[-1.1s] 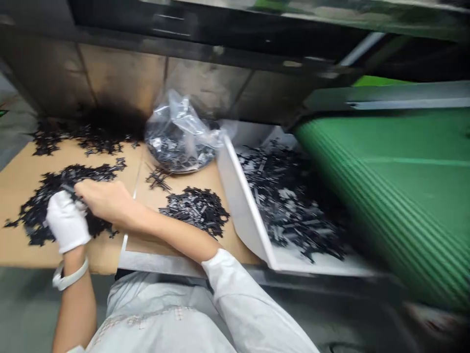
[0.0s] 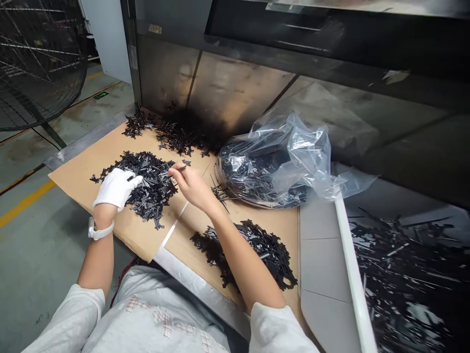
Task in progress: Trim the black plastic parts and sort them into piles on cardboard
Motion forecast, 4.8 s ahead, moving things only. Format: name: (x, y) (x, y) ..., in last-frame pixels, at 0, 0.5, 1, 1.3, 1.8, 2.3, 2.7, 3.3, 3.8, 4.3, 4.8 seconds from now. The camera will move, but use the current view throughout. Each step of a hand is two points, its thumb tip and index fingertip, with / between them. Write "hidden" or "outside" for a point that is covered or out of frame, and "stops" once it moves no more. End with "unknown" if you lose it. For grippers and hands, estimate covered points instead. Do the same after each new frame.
black plastic sprue with parts: (176, 172) (171, 174) (167, 171) (173, 167) (174, 165) (174, 162) (194, 159) (282, 236) (232, 198) hidden hidden
left hand: (143, 176)/(138, 179) (166, 177)/(155, 193) (166, 179)/(161, 191) (167, 175)/(159, 190) (162, 169)/(155, 186) (158, 166)/(153, 184) (137, 164)/(133, 171) (129, 158)/(120, 160) (128, 155)/(125, 158) (124, 161)/(124, 165) (105, 184)/(111, 185)
right hand: (170, 168)/(171, 178) (165, 169)/(163, 177) (167, 170)/(161, 175) (172, 165)/(168, 176) (170, 161)/(169, 173) (169, 157)/(167, 170) (188, 152)/(184, 164) (287, 226)/(258, 236) (224, 191)/(227, 188) (223, 182)/(218, 186) (165, 98)/(168, 98)

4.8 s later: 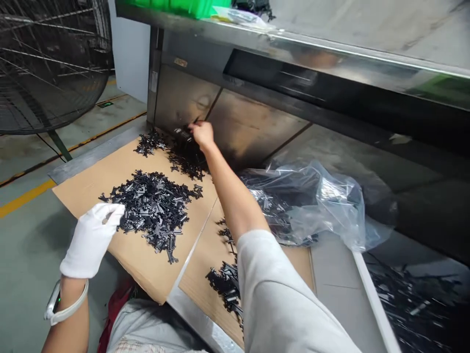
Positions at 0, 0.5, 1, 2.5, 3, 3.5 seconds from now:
black plastic sprue with parts: (191, 131) (169, 200) (177, 220) (198, 198) (176, 199) (178, 193)
left hand: (119, 212)/(122, 210) (155, 182)/(159, 188) (161, 191)/(169, 204) (152, 182)/(152, 185) (171, 183)/(170, 178) (169, 185)/(168, 177)
right hand: (182, 123)/(184, 122) (181, 206)/(169, 212) (190, 227)/(173, 231) (193, 195)/(196, 201) (179, 203)/(176, 214) (183, 201)/(179, 209)

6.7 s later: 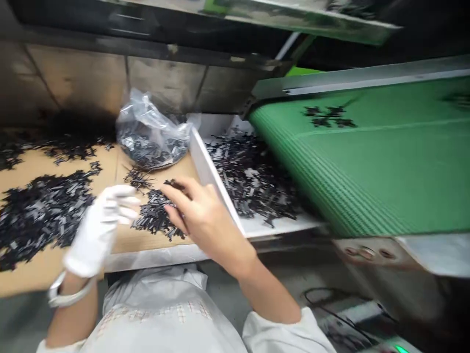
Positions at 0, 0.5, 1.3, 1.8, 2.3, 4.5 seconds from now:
black plastic sprue with parts: (169, 191) (100, 202) (81, 196) (79, 198) (76, 211) hidden
right hand: (174, 200)/(164, 188) (94, 217)/(102, 225) (80, 195)/(80, 202) (76, 199)/(76, 209) (73, 211)/(75, 218) (203, 157)/(203, 156)

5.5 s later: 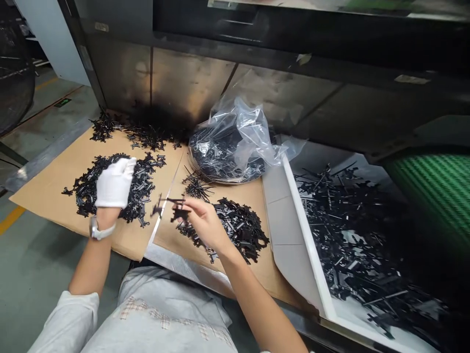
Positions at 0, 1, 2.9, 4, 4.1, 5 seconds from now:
black plastic sprue with parts: (172, 206) (155, 197) hidden hidden hidden hidden
black plastic sprue with parts: hidden hidden (335, 222) (175, 186) (170, 185) (142, 200)
right hand: (174, 204)/(175, 218) (168, 197)/(157, 200) (340, 224)/(341, 211) (180, 177)/(179, 193) (176, 176)/(175, 190) (142, 177)/(140, 194)

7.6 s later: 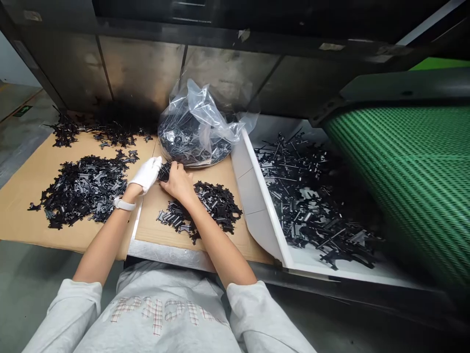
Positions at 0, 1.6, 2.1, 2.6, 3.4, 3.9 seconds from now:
black plastic sprue with parts: hidden hidden hidden (303, 233) (164, 197) (93, 199)

